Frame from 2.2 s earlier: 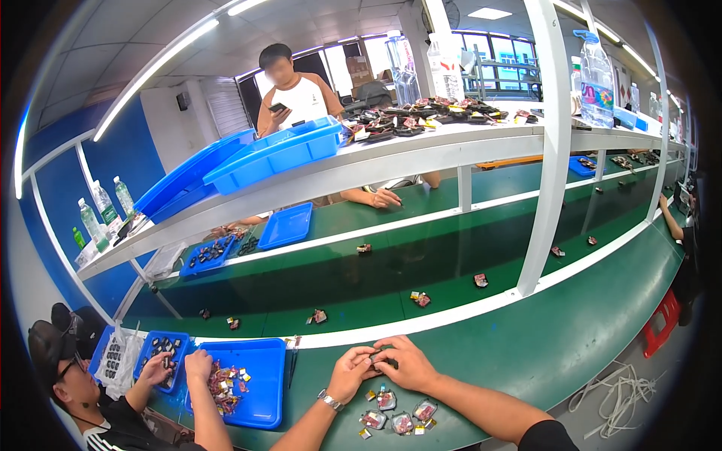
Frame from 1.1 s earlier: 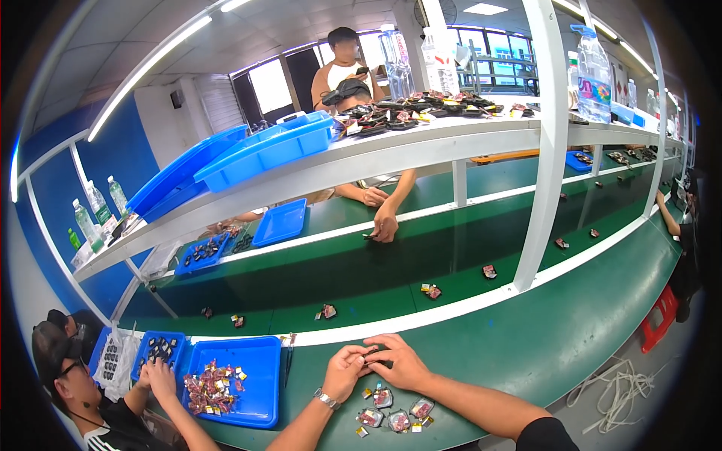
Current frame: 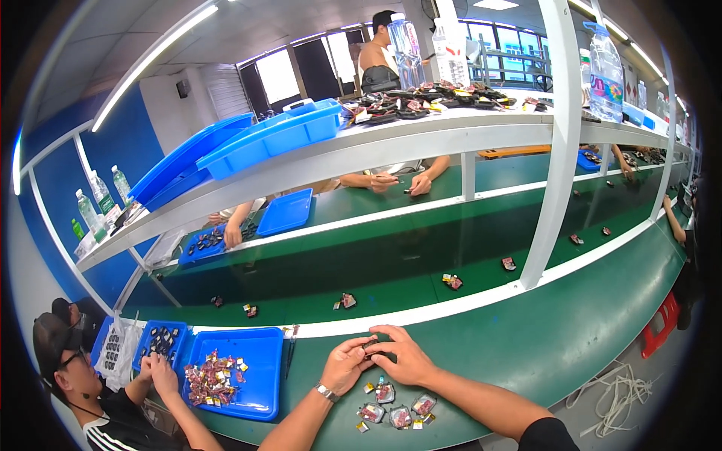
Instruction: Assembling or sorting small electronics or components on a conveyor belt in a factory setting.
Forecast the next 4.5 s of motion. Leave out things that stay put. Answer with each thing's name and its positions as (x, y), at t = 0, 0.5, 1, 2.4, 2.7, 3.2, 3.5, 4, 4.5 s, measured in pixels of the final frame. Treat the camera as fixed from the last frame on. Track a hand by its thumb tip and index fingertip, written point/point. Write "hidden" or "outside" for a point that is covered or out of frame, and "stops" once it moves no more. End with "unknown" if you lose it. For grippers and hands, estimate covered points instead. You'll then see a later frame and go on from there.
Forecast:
small black electronic module with battery: (370, 347) (372, 349) (370, 350) (370, 348) (370, 349) (371, 350) (371, 350) (374, 351) (388, 351)

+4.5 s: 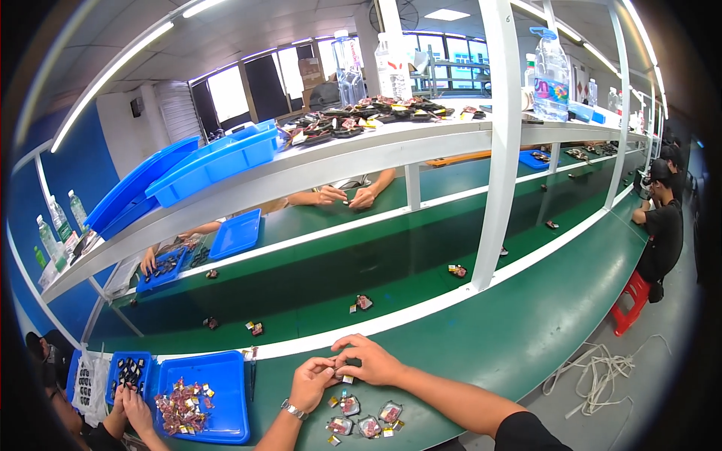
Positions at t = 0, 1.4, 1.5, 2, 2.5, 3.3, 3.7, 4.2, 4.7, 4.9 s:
small black electronic module with battery: (347, 364) (383, 365) (383, 365) hidden hidden hidden hidden hidden hidden hidden
small black electronic module with red circuit board: (363, 302) (380, 301) (382, 300) (365, 371) hidden hidden hidden hidden hidden hidden
right hand: (341, 372)/(339, 365) (386, 307)/(385, 295) (384, 302)/(388, 288) (368, 380)/(359, 360) (339, 365)/(335, 361) (340, 370)/(337, 366) (340, 373)/(337, 368) (342, 373)/(341, 370) (340, 370)/(337, 365) (338, 370)/(334, 365)

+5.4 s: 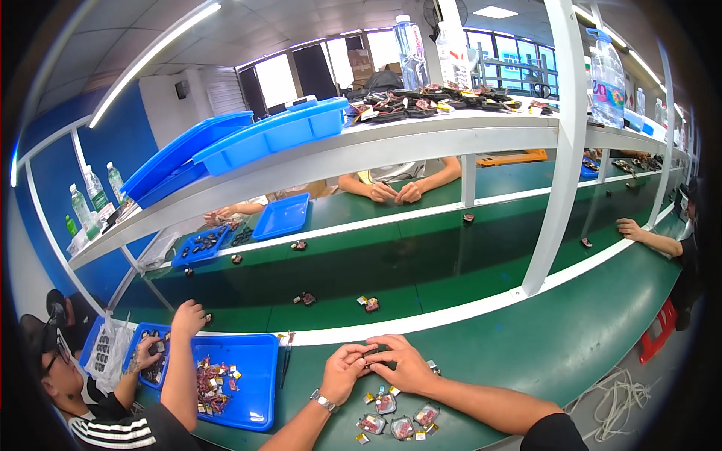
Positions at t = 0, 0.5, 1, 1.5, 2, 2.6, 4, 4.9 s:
right hand: (373, 367)/(368, 360) (375, 365)/(368, 359) (379, 364)/(376, 358) (378, 362)/(378, 355) (379, 361)/(380, 356) (378, 357)/(378, 351) (387, 375)/(371, 352) (380, 363)/(377, 355)

